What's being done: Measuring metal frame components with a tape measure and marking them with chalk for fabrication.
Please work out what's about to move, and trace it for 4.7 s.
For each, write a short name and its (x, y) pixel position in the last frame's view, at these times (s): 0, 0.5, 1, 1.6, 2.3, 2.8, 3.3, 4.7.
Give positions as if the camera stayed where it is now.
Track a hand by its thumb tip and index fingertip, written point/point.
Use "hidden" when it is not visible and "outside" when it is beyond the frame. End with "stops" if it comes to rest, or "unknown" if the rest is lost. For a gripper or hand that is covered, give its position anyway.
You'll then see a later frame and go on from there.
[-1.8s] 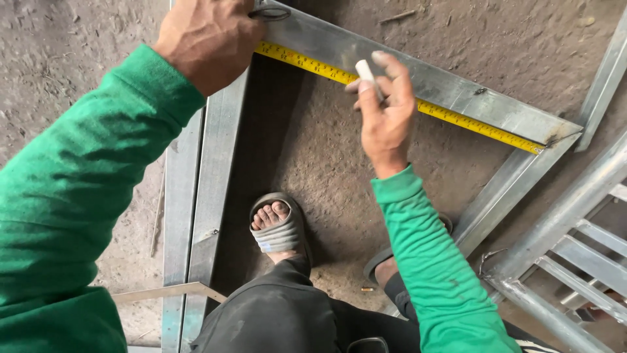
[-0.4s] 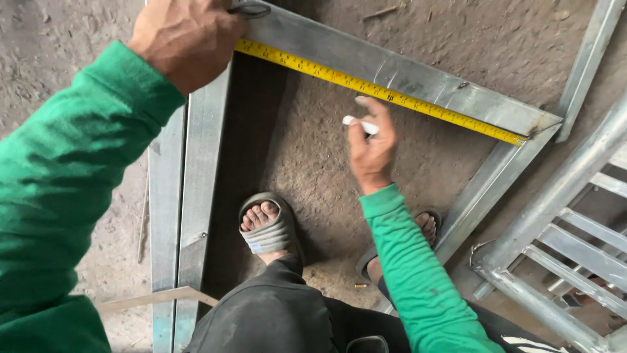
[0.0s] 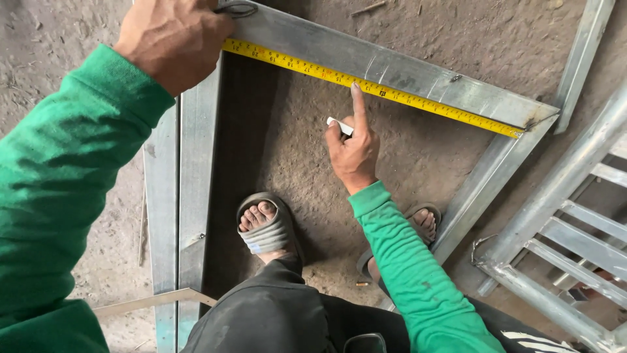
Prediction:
yellow tape measure: (333, 76) (328, 74) (323, 74) (300, 67) (298, 68) (297, 68) (302, 68) (316, 82)
white chalk stick: (341, 126) (331, 119) (318, 109) (329, 58) (327, 57) (326, 57) (329, 39) (372, 82)
left hand: (215, 23)/(218, 34) (221, 27)/(215, 34) (222, 28)/(215, 32) (219, 26)/(209, 41) (213, 27)/(208, 46) (218, 30)/(213, 45) (221, 26)/(212, 38) (205, 50)/(210, 33)
right hand: (335, 123)/(357, 87) (324, 117)/(338, 80) (311, 107)/(312, 87) (328, 60)/(321, 61) (325, 62)/(318, 62) (321, 60)/(316, 61) (319, 31)/(323, 35) (366, 78)/(365, 76)

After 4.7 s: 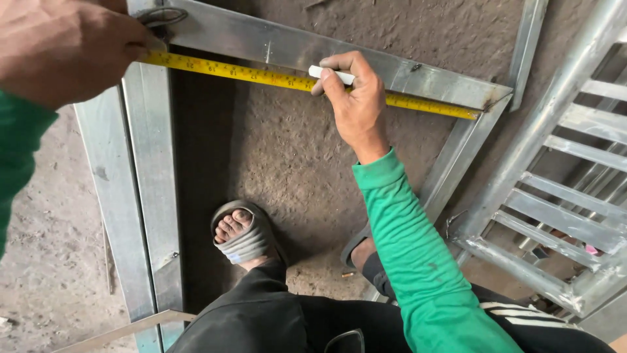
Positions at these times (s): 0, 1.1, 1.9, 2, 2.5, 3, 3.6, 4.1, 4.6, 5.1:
yellow tape measure: (274, 78) (259, 71) (250, 63) (246, 63) (227, 60) (226, 61) (226, 61) (249, 69) (182, 87) (362, 148)
white chalk stick: (332, 75) (305, 55) (289, 50) (279, 50) (254, 43) (252, 42) (252, 42) (282, 19) (338, 93) (381, 150)
left hand: (145, 52)/(149, 32) (146, 37)/(147, 46) (151, 30)/(147, 36) (158, 34)/(148, 32) (156, 33)/(146, 42) (153, 34)/(144, 46) (161, 38)/(151, 41) (157, 26)/(150, 33) (144, 146)/(146, 152) (371, 163)/(364, 163)
right hand: (325, 71)/(324, 69) (298, 50)/(298, 46) (281, 46)/(281, 45) (269, 46)/(269, 43) (248, 45)/(246, 47) (247, 46)/(245, 49) (250, 45)/(245, 47) (277, 8)/(276, 5) (501, 65)/(454, 44) (368, 220)/(381, 158)

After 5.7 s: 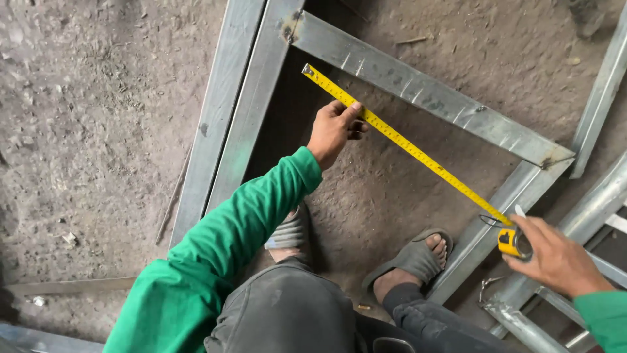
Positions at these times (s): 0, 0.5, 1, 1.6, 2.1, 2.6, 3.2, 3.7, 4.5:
yellow tape measure: (426, 160) (424, 130) (406, 108) (407, 123) (337, 167) (322, 194) (319, 190) (297, 204) (300, 200)
white chalk stick: (520, 212) (510, 165) (505, 141) (485, 150) (390, 74) (356, 62) (374, 18) (586, 36) (518, 63)
left hand: (359, 101)/(361, 109) (341, 75)/(339, 83) (318, 62)/(326, 67) (328, 76)/(333, 84) (337, 141)/(343, 147) (320, 197)/(322, 202) (320, 196)/(309, 205) (298, 206)/(298, 220) (311, 199)/(297, 213)
right hand: (506, 264)/(513, 215) (497, 206)/(504, 167) (487, 182)/(497, 144) (463, 199)/(477, 154) (393, 92)/(384, 85) (355, 63)/(352, 63) (373, 21)/(372, 17) (585, 44)/(575, 31) (523, 86)/(514, 70)

